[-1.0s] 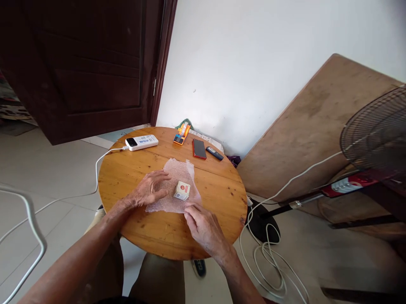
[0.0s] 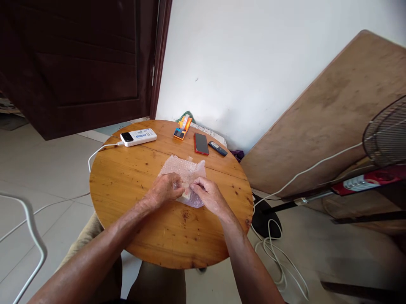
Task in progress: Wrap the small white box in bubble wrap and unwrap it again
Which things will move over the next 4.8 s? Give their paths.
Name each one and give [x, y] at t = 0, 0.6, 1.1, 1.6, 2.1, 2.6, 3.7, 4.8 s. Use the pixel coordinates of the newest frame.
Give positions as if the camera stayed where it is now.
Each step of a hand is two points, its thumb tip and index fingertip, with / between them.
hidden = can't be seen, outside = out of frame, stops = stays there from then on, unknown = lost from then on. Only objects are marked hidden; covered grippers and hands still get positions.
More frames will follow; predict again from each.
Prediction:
small white box: [185, 192] [184, 203] [184, 204] [178, 209] stops
bubble wrap sheet: [183, 180] [186, 191] [185, 191] [185, 187] [181, 187] [184, 186] [190, 189] [192, 194]
left hand: [181, 189]/[181, 189] [178, 198]/[179, 196] [177, 199]/[182, 193] [175, 197]/[181, 190] [152, 192]/[148, 187] [158, 194]/[156, 197] [173, 210]/[186, 209] [173, 214]/[187, 209]
right hand: [192, 186]/[193, 192] [195, 195]/[197, 198] [200, 202]/[196, 186] [183, 211]/[178, 202] [178, 210]/[174, 199] [179, 206]/[176, 201] [188, 213]/[183, 191] [211, 204]/[219, 193]

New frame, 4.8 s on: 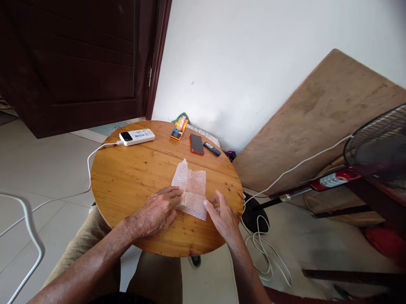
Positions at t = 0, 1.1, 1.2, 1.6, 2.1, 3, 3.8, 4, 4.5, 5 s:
small white box: [183, 198] [183, 198] [183, 198] [183, 198] [183, 198] hidden hidden hidden [181, 192] [185, 190]
bubble wrap sheet: [189, 190] [190, 191] [189, 190] [187, 189] [189, 189] [183, 186] [181, 184] [182, 183] [182, 187] [183, 189]
left hand: [171, 208]/[185, 204] [175, 204]/[185, 201] [175, 204]/[184, 201] [174, 205]/[184, 201] [175, 204]/[185, 200] [175, 205]/[186, 203] [174, 208]/[183, 208] [172, 197]/[179, 195] [176, 197]/[180, 188] [177, 199]/[180, 192]
right hand: [206, 199]/[212, 189] [200, 196]/[200, 196] [195, 201]/[197, 193] [190, 197]/[197, 185] [195, 197]/[200, 187] [185, 188]/[190, 178] [185, 202]/[186, 181] [182, 203]/[183, 179] [194, 198]/[190, 180] [194, 184]/[182, 178]

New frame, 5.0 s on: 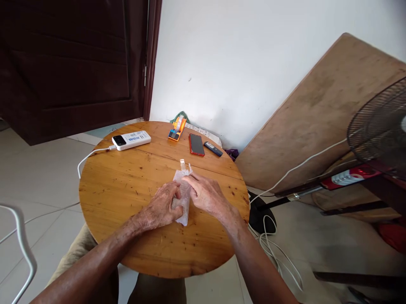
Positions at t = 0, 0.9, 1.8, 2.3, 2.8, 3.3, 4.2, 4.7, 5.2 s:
small white box: [181, 203] hidden hidden [177, 203] [176, 210] [176, 219] [174, 210] [176, 205] [176, 205]
bubble wrap sheet: [182, 196] [182, 194] [181, 193] [180, 196] [178, 210] [176, 217] [176, 204] stops
left hand: [176, 207]/[179, 200] [180, 209]/[189, 203] [179, 207]/[188, 203] [175, 205]/[172, 194] [174, 206]/[176, 192] [163, 218]/[179, 202] [172, 194]/[170, 199] [180, 203]/[174, 177] [179, 204]/[174, 177]
right hand: [194, 190]/[181, 184] [187, 177]/[191, 179] [183, 174]/[185, 177] [185, 190]/[190, 191] [182, 217]/[180, 219] [184, 224]/[179, 227] [180, 208]/[180, 190] [186, 199]/[190, 185] [185, 198]/[177, 193]

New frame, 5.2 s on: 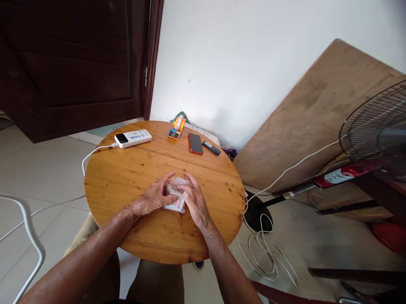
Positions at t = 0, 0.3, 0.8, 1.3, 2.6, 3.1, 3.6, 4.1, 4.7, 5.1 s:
small white box: [176, 198] [176, 198] [177, 197] [176, 194] [178, 192] stops
left hand: [178, 197]/[174, 173] [179, 196]/[175, 173] [179, 196]/[177, 174] [178, 192]/[174, 171] [171, 194]/[178, 186] [170, 195]/[176, 187] [169, 195]/[175, 187] [168, 195]/[178, 184] [167, 193]/[176, 184] [162, 189]/[166, 170]
right hand: [184, 192]/[176, 188] [186, 191]/[181, 185] [191, 186]/[188, 177] [183, 177]/[179, 176] [184, 179]/[181, 180] [182, 186]/[177, 189] [183, 201]/[178, 190] [184, 201]/[183, 186] [192, 200]/[196, 184] [185, 201]/[195, 177]

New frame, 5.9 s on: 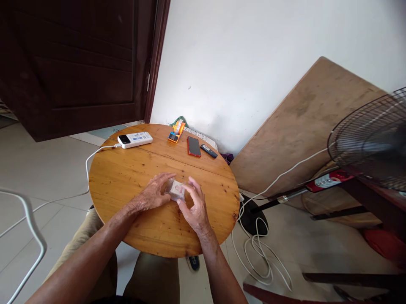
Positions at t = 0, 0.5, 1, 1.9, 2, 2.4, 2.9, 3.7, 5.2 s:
left hand: [166, 195]/[175, 176] [170, 199]/[171, 171] [171, 195]/[173, 169] [170, 195]/[175, 173] [168, 194]/[173, 174] [166, 188]/[170, 177] [176, 196]/[175, 180] [173, 195]/[172, 176] [172, 193]/[174, 182]
right hand: [181, 200]/[182, 186] [190, 194]/[198, 177] [183, 198]/[190, 178] [181, 199]/[189, 180] [183, 199]/[190, 180] [182, 205]/[191, 184] [172, 208]/[183, 187] [181, 185]/[179, 180] [182, 193]/[178, 188]

